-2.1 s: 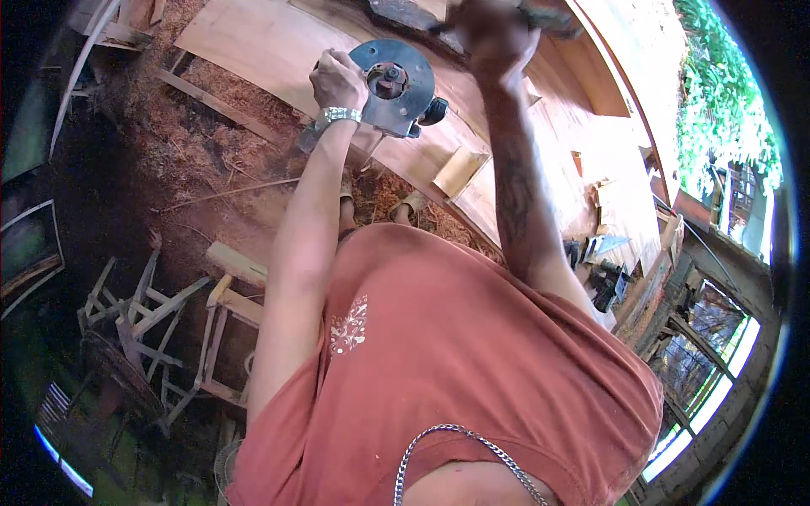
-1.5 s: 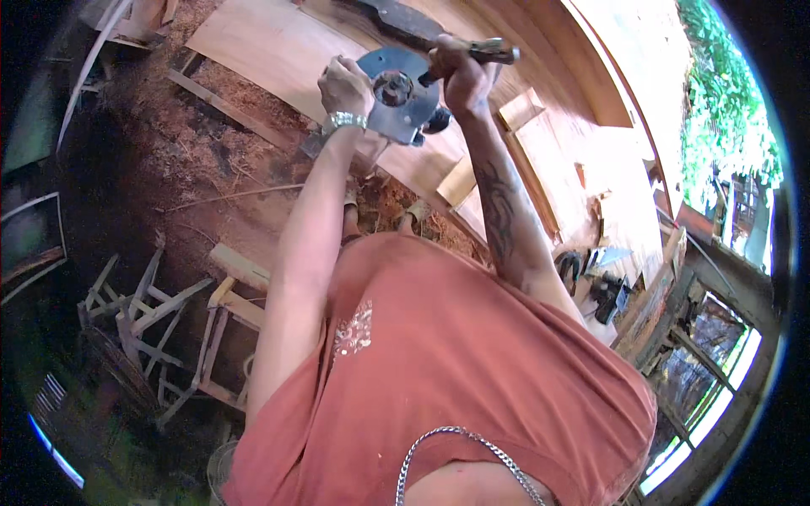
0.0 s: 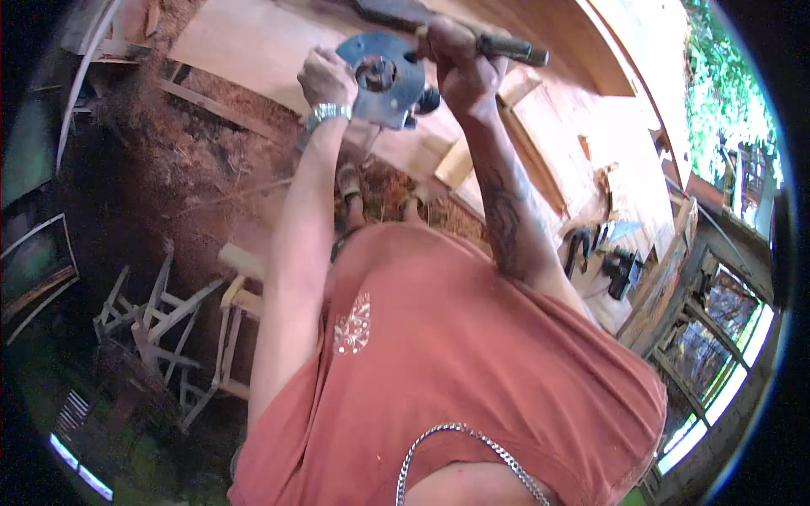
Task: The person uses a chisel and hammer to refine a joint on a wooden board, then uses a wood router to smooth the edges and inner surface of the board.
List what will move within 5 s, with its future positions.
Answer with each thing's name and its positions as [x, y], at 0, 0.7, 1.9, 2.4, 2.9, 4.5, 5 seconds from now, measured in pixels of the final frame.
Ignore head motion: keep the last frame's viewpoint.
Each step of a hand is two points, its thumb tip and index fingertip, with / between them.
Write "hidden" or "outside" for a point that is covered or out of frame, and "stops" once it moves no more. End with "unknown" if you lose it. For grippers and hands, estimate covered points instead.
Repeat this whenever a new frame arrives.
teal wood router: [382, 82] [379, 73] [348, 59] [385, 64] [389, 61] [407, 64] [405, 54]
adjustable wrench: [491, 46] [480, 153] [450, 148] [477, 125] [488, 134] [491, 91] [502, 84]
left hand: [326, 53]/[330, 62] [345, 22]/[330, 40] [327, 14]/[305, 17] [352, 16]/[331, 26] [355, 8]/[344, 27] [375, 6]/[367, 16] [377, 7]/[366, 7]
right hand: [431, 41]/[419, 54] [464, 151]/[460, 163] [453, 157]/[452, 152] [423, 95]/[426, 90] [434, 92]/[435, 89] [430, 85]/[432, 85] [436, 80]/[439, 77]

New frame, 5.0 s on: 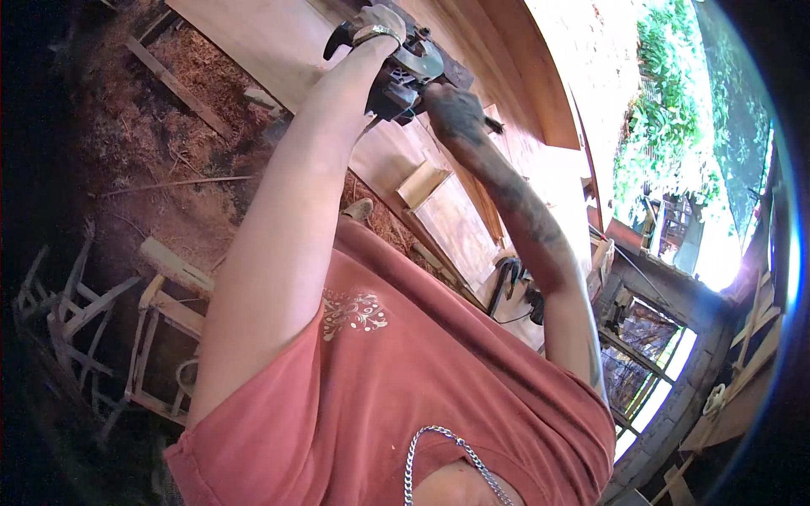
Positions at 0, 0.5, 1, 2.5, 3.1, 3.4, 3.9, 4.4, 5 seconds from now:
teal wood router: [405, 73] [410, 81] [412, 84] [418, 88] [420, 84] [426, 81] [429, 85] [424, 86] [431, 87]
adjustable wrench: [491, 124] [492, 135] [493, 145] [499, 141] [494, 133] [493, 123] [471, 120] [450, 118] [507, 135]
left hand: [391, 22]/[378, 18] [396, 22]/[387, 27] [400, 22]/[391, 28] [407, 27]/[399, 30] [415, 28]/[407, 31] [418, 28]/[410, 32] [423, 32]/[414, 34] [420, 32]/[410, 34] [427, 31]/[417, 32]
right hand: [435, 105]/[437, 103] [439, 108]/[436, 108] [441, 114]/[435, 105] [441, 110]/[442, 108] [443, 108]/[444, 109] [440, 104]/[441, 106] [448, 107]/[451, 109] [448, 127]/[451, 126] [452, 111]/[455, 106]

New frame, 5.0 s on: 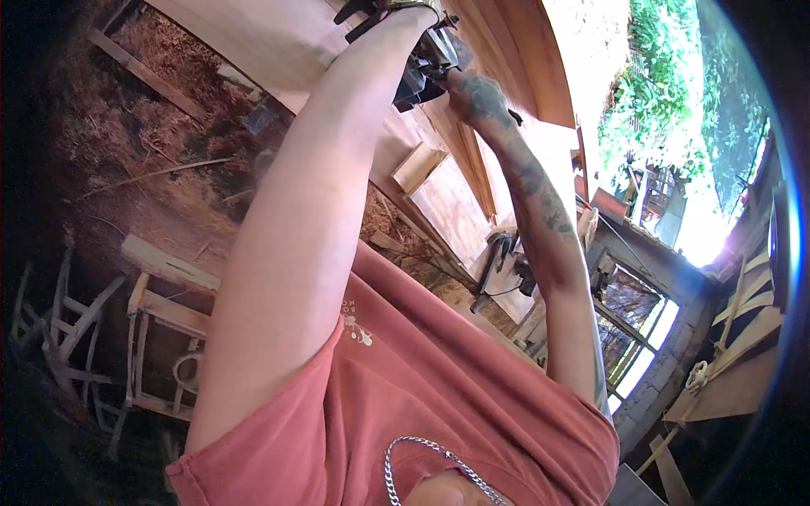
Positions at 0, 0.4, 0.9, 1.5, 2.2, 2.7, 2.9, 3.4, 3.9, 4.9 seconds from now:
teal wood router: [425, 61] [431, 62] [443, 60] [413, 79] [364, 82] [369, 98] [284, 118] [211, 12] outside outside
adjustable wrench: [511, 116] [510, 113] [507, 109] [447, 151] [424, 140] [408, 132] [402, 129] stops
left hand: outside outside outside [426, 14]/[403, 16] [366, 36]/[332, 34] [350, 21]/[327, 33] outside/[304, 12] unknown
right hand: [450, 89]/[452, 82] [445, 90]/[447, 89] [440, 88]/[443, 90] [441, 153]/[442, 151] [397, 115]/[406, 106] [418, 122]/[405, 111] [338, 126]/[321, 115] [283, 58]/[268, 47] outside outside

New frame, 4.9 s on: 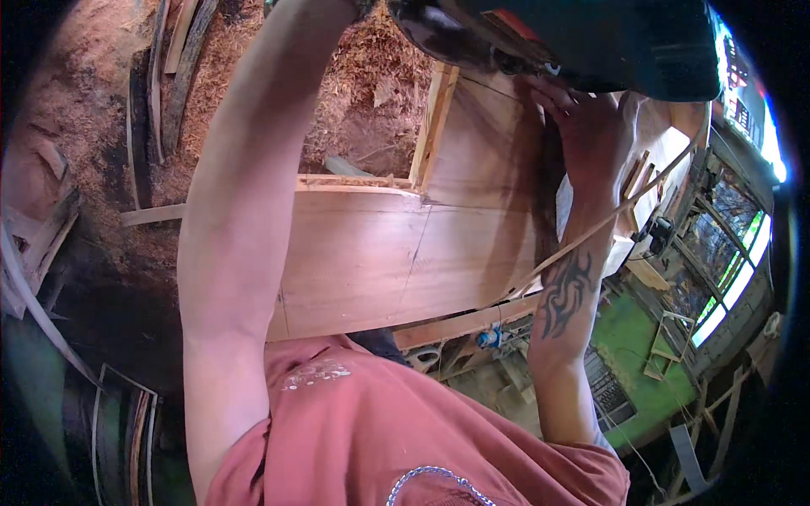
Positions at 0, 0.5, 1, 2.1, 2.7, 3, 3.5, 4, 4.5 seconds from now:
teal wood router: [570, 38] [587, 41] [445, 71] [438, 102] [444, 95] [474, 7] [436, 29] [547, 367] [602, 298]
right hand: [641, 91]/[572, 53] [646, 151]/[621, 105] [591, 204]/[572, 162] [596, 194]/[577, 157] [594, 179]/[570, 147] [576, 61]/[545, 37] [601, 81]/[542, 66] [565, 370]/[547, 344] [590, 324]/[590, 309]

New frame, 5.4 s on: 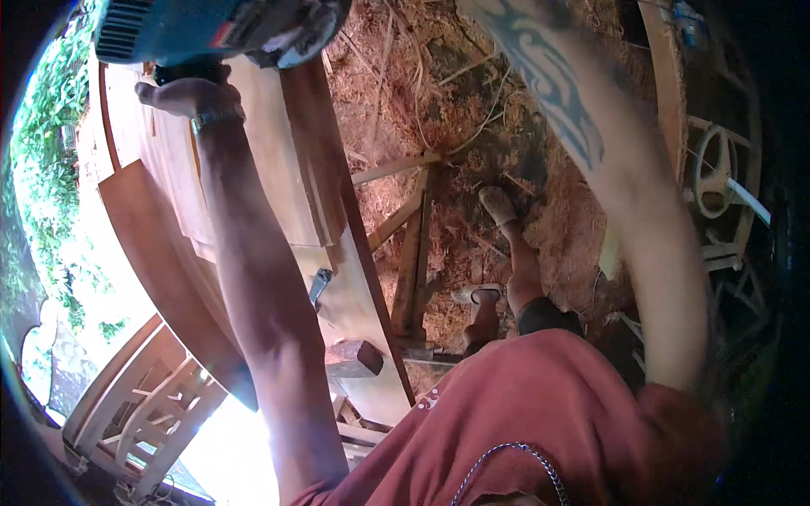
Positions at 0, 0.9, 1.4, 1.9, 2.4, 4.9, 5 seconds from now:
teal wood router: [215, 32] [210, 9] [208, 8] [209, 13] [213, 10] [242, 144] [244, 151]
left hand: [137, 91]/[174, 52] [136, 61]/[177, 29] [140, 61]/[174, 29] [270, 31]/[250, 22] [281, 31]/[251, 17] [288, 165]/[279, 154] [289, 170]/[281, 159]

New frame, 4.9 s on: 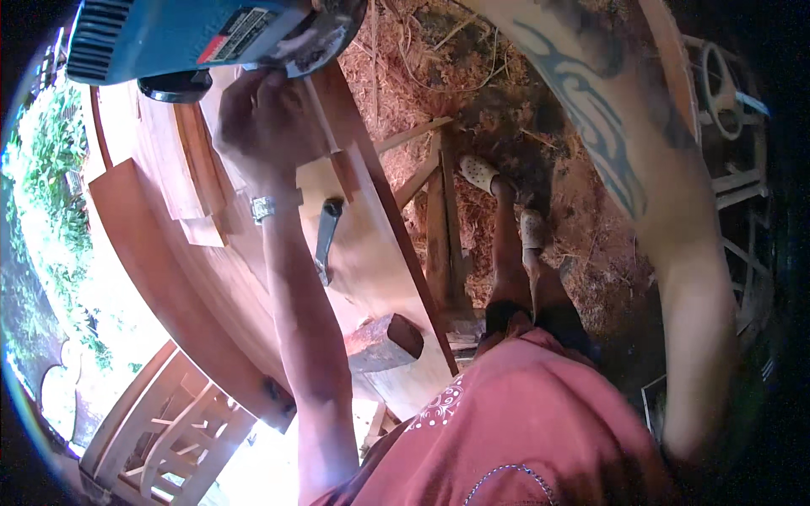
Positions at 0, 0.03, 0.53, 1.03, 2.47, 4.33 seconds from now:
teal wood router: [215, 38] [217, 44] [238, 112] [262, 174] [261, 190] [196, 16]
left hand: [271, 77]/[261, 69] [273, 82]/[263, 75] [295, 140]/[283, 128] [301, 179]/[288, 170] [302, 182]/[289, 179] [254, 52]/[246, 51]

